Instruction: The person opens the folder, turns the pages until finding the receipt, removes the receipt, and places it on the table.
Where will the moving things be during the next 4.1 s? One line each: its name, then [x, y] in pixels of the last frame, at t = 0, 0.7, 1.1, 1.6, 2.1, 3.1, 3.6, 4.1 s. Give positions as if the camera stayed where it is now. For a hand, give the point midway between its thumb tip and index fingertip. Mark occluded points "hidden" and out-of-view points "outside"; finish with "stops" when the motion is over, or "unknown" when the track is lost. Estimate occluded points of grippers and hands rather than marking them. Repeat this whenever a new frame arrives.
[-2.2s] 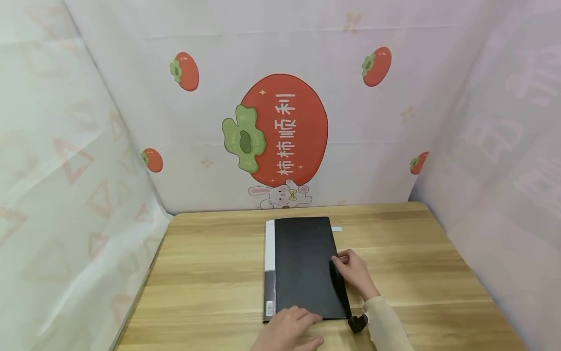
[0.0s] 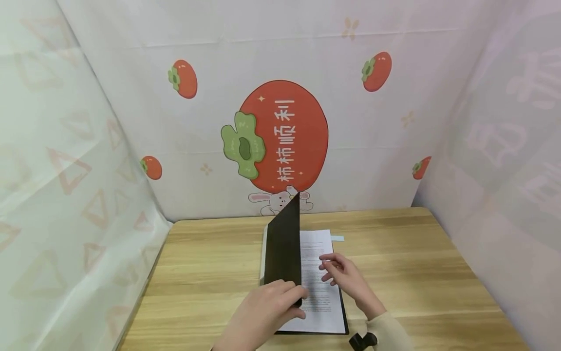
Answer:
black folder: [291, 272] [273, 274] [263, 272] [260, 271] [260, 273] [259, 277] stops
printed white sheet: [312, 280] [312, 280] [312, 280] [312, 280] [312, 280] [312, 280] [312, 280] [290, 265]
left hand: [307, 315] [264, 302] [238, 298] [223, 297] [200, 297] [166, 316] unknown
right hand: [324, 262] [338, 264] [335, 264] [334, 264] [333, 262] stops

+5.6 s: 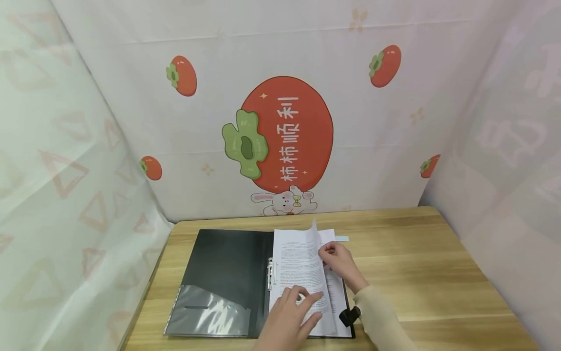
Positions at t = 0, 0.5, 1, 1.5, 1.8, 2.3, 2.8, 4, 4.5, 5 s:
printed white sheet: [303, 279] [303, 279] [303, 279] [304, 279] [304, 279] [303, 279] [307, 278] [266, 277] [256, 280] [251, 282]
printed white sheet: hidden hidden hidden hidden hidden hidden [329, 284] [310, 283] stops
left hand: [322, 307] [331, 308] [331, 304] [334, 306] [330, 307] [326, 308] [305, 300] [244, 299] [230, 304] [221, 306]
right hand: [321, 254] [320, 255] [321, 255] [326, 255] [325, 256] [327, 253] [334, 256] [339, 262] stops

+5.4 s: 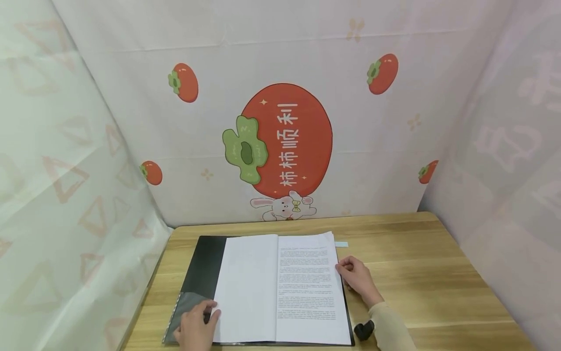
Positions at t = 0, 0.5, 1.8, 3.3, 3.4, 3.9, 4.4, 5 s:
left hand: [217, 313] [220, 316] [230, 318] [282, 303] [290, 302] [314, 304] [316, 306] [315, 311]
right hand: [339, 268] [339, 269] [340, 269] [317, 261] [314, 262] [302, 264] [296, 267] [292, 267]

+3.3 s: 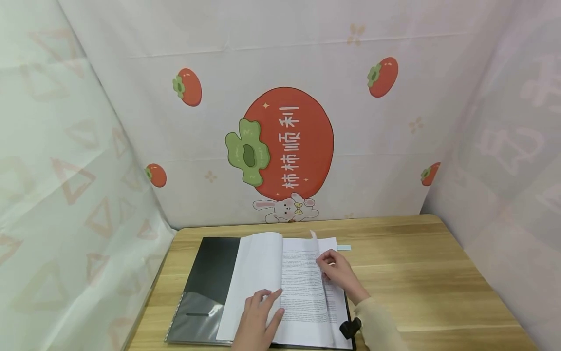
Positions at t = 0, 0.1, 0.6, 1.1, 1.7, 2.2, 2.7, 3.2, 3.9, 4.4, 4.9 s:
printed white sheet: [309, 288] [309, 287] [309, 285] [307, 286] [305, 288] [304, 288] [304, 287] [293, 286] [276, 287] [265, 287] [258, 288]
left hand: [284, 304] [291, 303] [315, 305] [317, 308] [316, 312] [315, 313] [313, 314] [293, 310] [269, 309] [255, 311] [246, 314]
right hand: [319, 263] [315, 263] [304, 266] [298, 268] [293, 268] [292, 268] [294, 266] [326, 265] [342, 264] [339, 265] [338, 261]

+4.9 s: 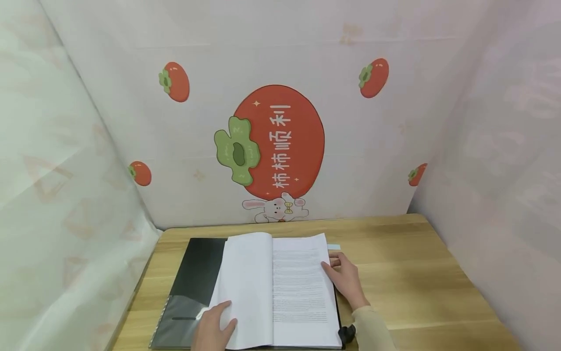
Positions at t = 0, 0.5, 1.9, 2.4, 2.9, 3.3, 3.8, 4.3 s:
printed white sheet: [248, 290] [241, 287] [240, 286] stops
printed white sheet: [302, 290] [302, 290] [302, 290] [302, 290] [291, 285] [294, 288] stops
left hand: [235, 316] [225, 318] [224, 317] [224, 316] [228, 312] [242, 305] [272, 300] [298, 302]
right hand: [328, 261] [328, 263] [329, 267] [329, 267] [327, 263] [327, 263] [317, 261] [299, 262]

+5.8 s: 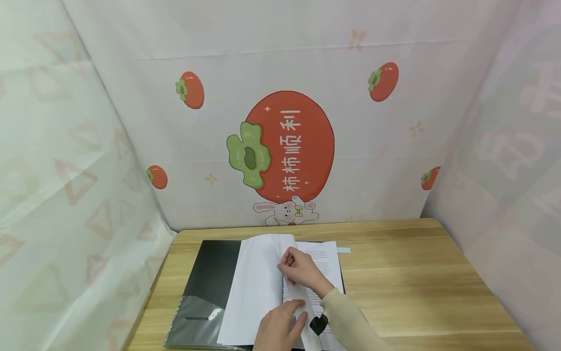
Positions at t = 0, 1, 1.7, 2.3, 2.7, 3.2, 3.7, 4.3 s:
printed white sheet: [296, 292] [291, 290] [278, 288] [264, 289] [259, 289] [256, 291] stops
left hand: [307, 313] [294, 314] [273, 307] [253, 306] [243, 306] [235, 306] [232, 310] [227, 312]
right hand: [280, 268] [314, 254] [339, 258] [339, 262] [339, 265] stops

